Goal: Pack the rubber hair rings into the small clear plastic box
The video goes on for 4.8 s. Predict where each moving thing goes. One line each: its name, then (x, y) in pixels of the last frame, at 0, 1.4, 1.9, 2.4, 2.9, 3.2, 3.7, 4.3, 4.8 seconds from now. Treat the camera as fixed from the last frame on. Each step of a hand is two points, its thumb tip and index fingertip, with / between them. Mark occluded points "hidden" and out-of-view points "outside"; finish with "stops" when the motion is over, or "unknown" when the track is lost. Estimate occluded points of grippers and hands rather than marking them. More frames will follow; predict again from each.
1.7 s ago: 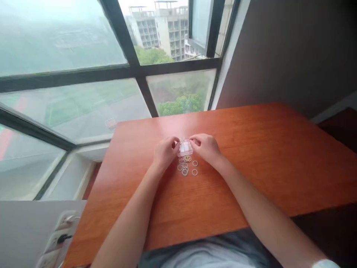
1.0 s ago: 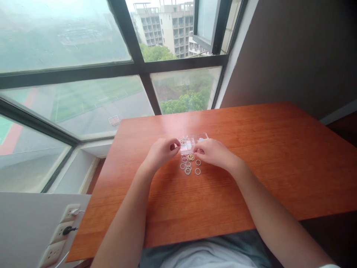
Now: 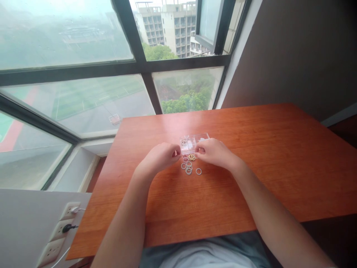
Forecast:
left hand: (177, 156)/(177, 160) (183, 168)/(186, 172) (186, 147)/(188, 147) (184, 139)/(184, 137) (180, 143)/(181, 144) (176, 149)/(177, 151) (173, 159)/(173, 164) (177, 163)/(178, 168) (180, 164)/(180, 169)
right hand: (198, 153)/(198, 155) (197, 141)/(194, 140) (198, 141)/(196, 140) (198, 143)/(197, 144) (199, 162)/(199, 167) (196, 165)/(196, 168) (194, 166)/(195, 168) (198, 140)/(197, 140) (199, 139)/(198, 139)

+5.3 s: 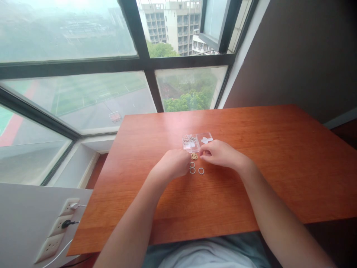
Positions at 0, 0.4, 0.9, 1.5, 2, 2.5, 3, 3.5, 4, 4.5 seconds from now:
left hand: (186, 164)/(185, 169) (185, 157)/(185, 160) (188, 136)/(189, 136) (183, 139)/(185, 138) (183, 153)/(184, 156) (187, 164)/(189, 168) (187, 165)/(188, 170) (184, 147)/(186, 150) (191, 141)/(191, 141) (183, 140)/(184, 141)
right hand: (206, 156)/(202, 159) (204, 167)/(204, 169) (202, 163)/(202, 166) (202, 141)/(201, 142) (200, 137)/(198, 137) (200, 140)/(199, 140) (201, 142)/(198, 142) (196, 163)/(195, 166) (193, 169)/(192, 172) (194, 150)/(193, 151)

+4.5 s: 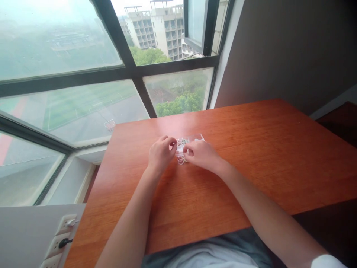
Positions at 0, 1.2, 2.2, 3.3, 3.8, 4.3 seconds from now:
left hand: (175, 144)/(176, 145) (177, 159)/(179, 161) (174, 156)/(176, 160) (178, 168)/(178, 173) (174, 148)/(177, 148) (169, 152)/(170, 151)
right hand: (187, 153)/(186, 155) (191, 143)/(190, 143) (190, 144)/(189, 145) (190, 145)/(188, 146) (187, 150)/(185, 151) (183, 160)/(183, 161)

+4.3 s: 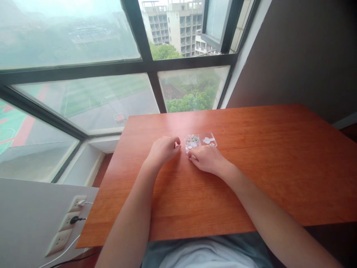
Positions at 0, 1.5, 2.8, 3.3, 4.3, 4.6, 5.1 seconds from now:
left hand: (178, 147)/(179, 146) (188, 158)/(188, 162) (185, 146)/(186, 147) (179, 144)/(180, 147) (182, 145)/(181, 149) (192, 155)/(193, 158) (193, 158)/(194, 161)
right hand: (192, 157)/(191, 158) (196, 145)/(194, 145) (196, 151)/(193, 152) (194, 159)/(194, 161) (198, 145)/(197, 145) (205, 147)/(203, 149) (206, 156)/(203, 157)

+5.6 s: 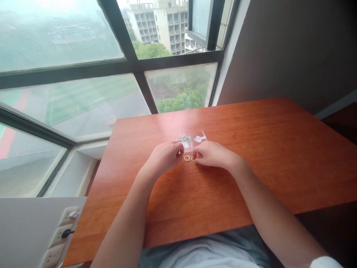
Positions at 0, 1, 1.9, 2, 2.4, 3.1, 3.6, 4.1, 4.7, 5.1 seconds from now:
yellow hair ring: (187, 158) (187, 158) (188, 158) (188, 156) (189, 147) (188, 147) (188, 147) (188, 147) hidden hidden
yellow hair ring: (192, 158) (192, 158) (192, 158) (192, 158) (192, 158) (187, 159) (188, 148) hidden hidden hidden
left hand: (178, 154)/(180, 157) (177, 146)/(178, 147) (186, 159)/(188, 162) (185, 157)/(187, 159) (184, 148)/(186, 148) (180, 147)/(179, 151) (181, 151)/(181, 155) (187, 160)/(187, 163) (186, 146)/(188, 146) (186, 147)/(180, 133)
right hand: (197, 159)/(195, 161) (194, 142)/(192, 142) (195, 145)/(193, 146) (195, 146)/(194, 147) (198, 149)/(196, 152) (192, 159)/(191, 161) (193, 146)/(192, 147) (195, 144)/(195, 145) (198, 142)/(197, 142) (200, 140)/(199, 142)

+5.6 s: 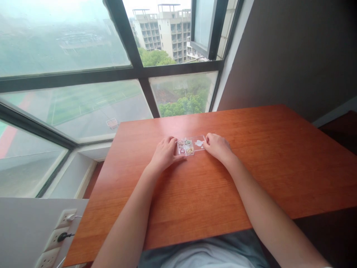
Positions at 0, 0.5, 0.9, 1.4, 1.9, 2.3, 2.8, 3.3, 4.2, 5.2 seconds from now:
left hand: (185, 158)/(179, 143) (188, 157)/(179, 145) (190, 156)/(180, 144) (190, 157)/(181, 145) (189, 157)/(181, 145) (187, 158)/(181, 144) (187, 155)/(184, 139) (188, 158)/(185, 138) (188, 157)/(187, 143) (184, 146)/(182, 139)
right hand: (205, 142)/(208, 143) (197, 140)/(196, 131) (194, 146)/(187, 143) (194, 144)/(193, 137) (192, 148)/(193, 140) (191, 147)/(192, 138) (190, 147)/(192, 138) (189, 156)/(187, 139) (191, 157)/(186, 142) (185, 153)/(188, 145)

